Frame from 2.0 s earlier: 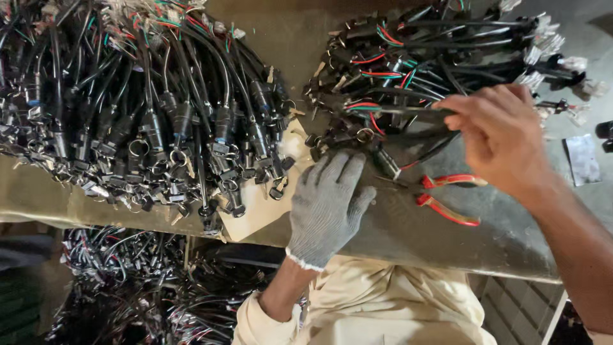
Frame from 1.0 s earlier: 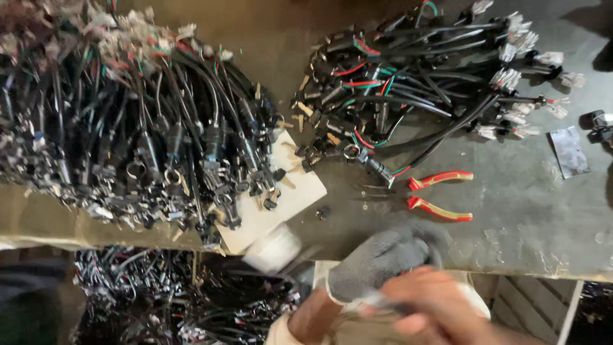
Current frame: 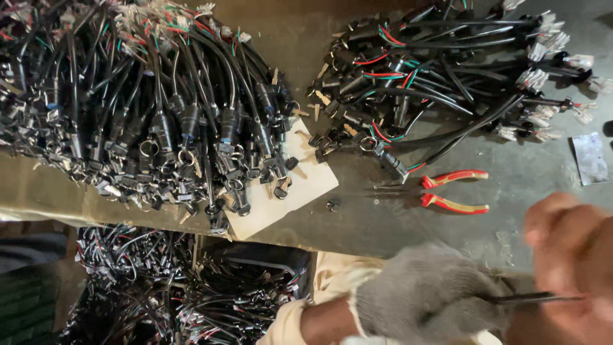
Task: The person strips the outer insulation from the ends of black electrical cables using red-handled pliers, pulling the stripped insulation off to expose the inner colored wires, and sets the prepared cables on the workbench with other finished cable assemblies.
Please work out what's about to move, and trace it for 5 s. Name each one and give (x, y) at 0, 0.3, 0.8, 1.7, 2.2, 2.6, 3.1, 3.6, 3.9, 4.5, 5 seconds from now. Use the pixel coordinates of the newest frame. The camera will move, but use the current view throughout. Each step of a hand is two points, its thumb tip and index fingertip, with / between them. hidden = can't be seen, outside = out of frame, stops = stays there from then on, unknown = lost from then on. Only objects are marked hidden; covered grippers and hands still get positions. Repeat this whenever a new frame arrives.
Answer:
red-handled pliers: (433, 192) (433, 192) (433, 192) (433, 192) (433, 192) (433, 192) (433, 188) (457, 231) (443, 225) (439, 230) (448, 238)
black cable with key switch: (527, 298) (450, 181) (364, 225) (357, 170) (375, 209) (382, 166) (377, 130) (467, 182) (473, 191) (441, 143) (476, 155)
left hand: (469, 314)/(473, 307) (404, 235)/(428, 235) (420, 238)/(416, 218) (421, 230)/(416, 202) (420, 263)/(429, 238) (432, 249)/(435, 242) (383, 215)/(389, 196) (413, 239)/(426, 218) (406, 243)/(417, 213) (417, 249)/(405, 199) (411, 247)/(413, 208)
right hand: (609, 259)/(561, 211) (498, 190)/(477, 164) (424, 231)/(440, 203) (424, 226)/(409, 211) (416, 260)/(406, 232) (424, 250)/(404, 223) (419, 220)/(441, 175) (432, 234)/(437, 216) (431, 231)/(430, 205) (416, 239)/(422, 208) (439, 245)/(451, 230)

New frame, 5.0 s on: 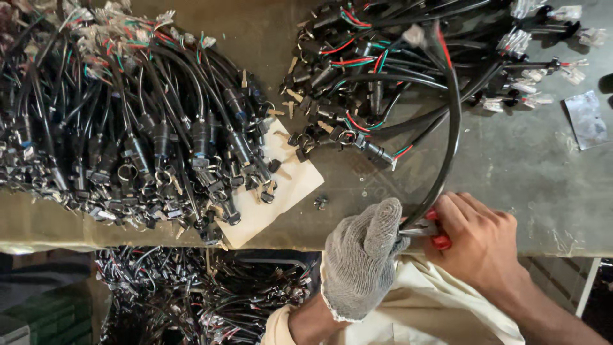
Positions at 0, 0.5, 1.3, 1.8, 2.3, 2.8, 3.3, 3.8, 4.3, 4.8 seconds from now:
red-handled pliers: (436, 229) (431, 230) (421, 227) (444, 189) stops
black cable with key switch: (453, 139) (454, 143) (434, 213) (183, 107) hidden hidden hidden hidden hidden hidden
black cable with key switch: (441, 111) (441, 111) (441, 111) (441, 111) (423, 119) (435, 130) (440, 141) (437, 212) (383, 270) (373, 232)
left hand: (399, 242)/(391, 204) (384, 230)/(395, 196) (394, 254)/(400, 200) (231, 173)/(162, 146) (352, 178)/(336, 137) (387, 160)/(363, 119) (387, 205)/(363, 166) (391, 266)/(398, 247) (406, 214)/(417, 212) (345, 227)/(360, 206)
right hand: (431, 235)/(442, 217) (416, 242)/(428, 218) (398, 233)/(411, 208) (407, 172)/(413, 133) (438, 127)/(421, 113) (445, 125)/(441, 116) (468, 100)/(473, 62) (475, 201)/(443, 198) (413, 312)/(387, 278) (386, 247)/(383, 225)

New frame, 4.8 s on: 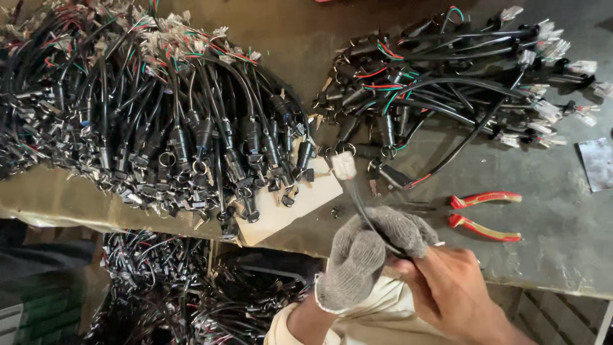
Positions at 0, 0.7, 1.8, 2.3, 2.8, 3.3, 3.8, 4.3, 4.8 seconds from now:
red-handled pliers: (462, 212) (462, 212) (462, 212) (462, 212) (462, 212) (462, 212) (463, 215) (443, 236) (438, 232)
black cable with key switch: (388, 244) (508, 276) (339, 227) (361, 176) (360, 253) (389, 157) (418, 144) (475, 187) (432, 144)
left hand: (365, 232)/(379, 216) (457, 292)/(457, 283) (416, 247)/(403, 223) (413, 234)/(381, 196) (414, 284)/(422, 265) (417, 240)/(415, 206) (403, 235)/(401, 224) (413, 261)/(412, 225) (416, 258)/(403, 207)
right hand: (397, 263)/(396, 241) (594, 254)/(561, 205) (426, 244)/(423, 218) (414, 228)/(405, 232) (420, 274)/(401, 262) (434, 240)/(430, 216) (453, 236)/(474, 206) (421, 244)/(436, 231) (424, 247)/(436, 220)

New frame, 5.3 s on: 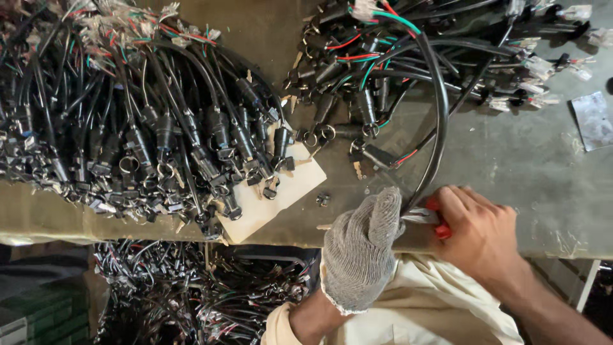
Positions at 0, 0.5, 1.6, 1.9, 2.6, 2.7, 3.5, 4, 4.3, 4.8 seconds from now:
red-handled pliers: (438, 218) (438, 232) (489, 170) (506, 162) stops
black cable with key switch: (442, 115) (469, 156) hidden hidden hidden hidden hidden hidden hidden hidden
black cable with key switch: (452, 111) (452, 111) (452, 108) (465, 204) (372, 236) (374, 221) (507, 247) (336, 219) (325, 230) (319, 202)
left hand: (391, 228)/(387, 196) (413, 266)/(412, 204) (401, 179)/(401, 157) (416, 272)/(426, 257) (299, 210)/(332, 195) (357, 224)/(379, 208) (435, 254)/(437, 246) (388, 219)/(381, 201) (396, 233)/(377, 206) (394, 233)/(392, 214)
right hand: (435, 227)/(441, 210) (417, 232)/(422, 194) (452, 186)/(498, 152) (489, 203)/(439, 200) (380, 241)/(393, 240) (378, 236)/(392, 236) (555, 228)/(553, 209) (422, 222)/(411, 200) (415, 219)/(408, 195) (413, 234)/(404, 202)

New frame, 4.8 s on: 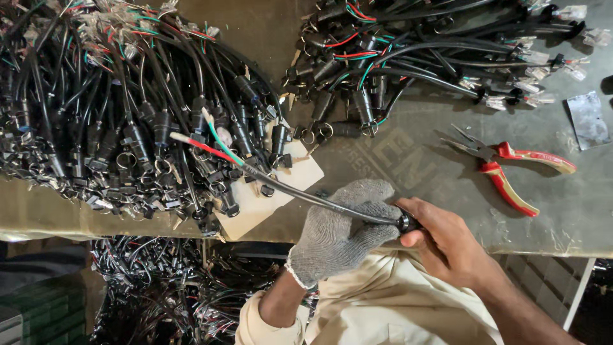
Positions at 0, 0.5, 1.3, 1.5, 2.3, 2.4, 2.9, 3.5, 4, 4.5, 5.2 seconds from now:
red-handled pliers: (501, 161) (501, 161) (501, 161) (501, 161) (508, 168) (539, 178) (432, 212) (427, 218) (421, 218) (427, 222) (437, 232)
black cable with key switch: (316, 200) (311, 178) (323, 258) (328, 186) (458, 127) (477, 126) (476, 140) (462, 159) (420, 122) (463, 119) (480, 181)
left hand: (390, 232)/(388, 213) (383, 220)/(378, 203) (400, 280)/(411, 254) (403, 247)/(404, 242) (402, 218)/(405, 202) (408, 230)/(417, 212) (383, 237)/(389, 201) (391, 232)/(389, 187) (407, 246)/(382, 192) (381, 228)/(380, 187) (405, 267)/(413, 215)
right hand: (409, 233)/(401, 201) (395, 220)/(384, 211) (413, 266)/(399, 266) (400, 244)/(386, 237) (480, 187)/(516, 159) (513, 201)/(523, 166) (416, 221)/(422, 196) (426, 218)/(423, 192) (408, 228)/(422, 204) (426, 228)/(431, 214) (407, 243)/(412, 210)

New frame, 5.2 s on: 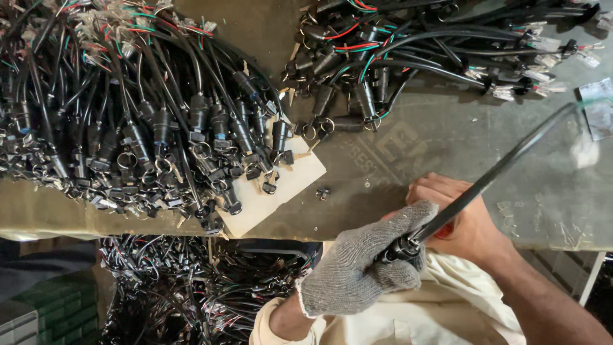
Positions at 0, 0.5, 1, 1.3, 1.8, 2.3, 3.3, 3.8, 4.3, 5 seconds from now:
red-handled pliers: (443, 228) (430, 164) stops
black cable with key switch: (488, 177) (219, 101) hidden hidden hidden hidden hidden hidden hidden hidden
black cable with key switch: hidden hidden (407, 78) (453, 146) (392, 320) (366, 239) (362, 137) (325, 190) (337, 166) (336, 240)
left hand: (410, 267)/(418, 213) (248, 167)/(203, 123) (350, 177)/(323, 129) (426, 241)/(423, 238) (425, 259)/(449, 248) (348, 256)/(379, 246) (395, 210)/(404, 193) (414, 219)/(398, 199) (405, 213)/(388, 167) (409, 257)/(417, 233)
right hand: (412, 240)/(417, 207) (409, 181)/(432, 140) (438, 75)/(420, 69) (484, 163)/(501, 145) outside/(388, 319) (392, 257)/(413, 236) (408, 219)/(396, 187) (419, 215)/(410, 188) (419, 205)/(405, 195) (419, 257)/(386, 241)

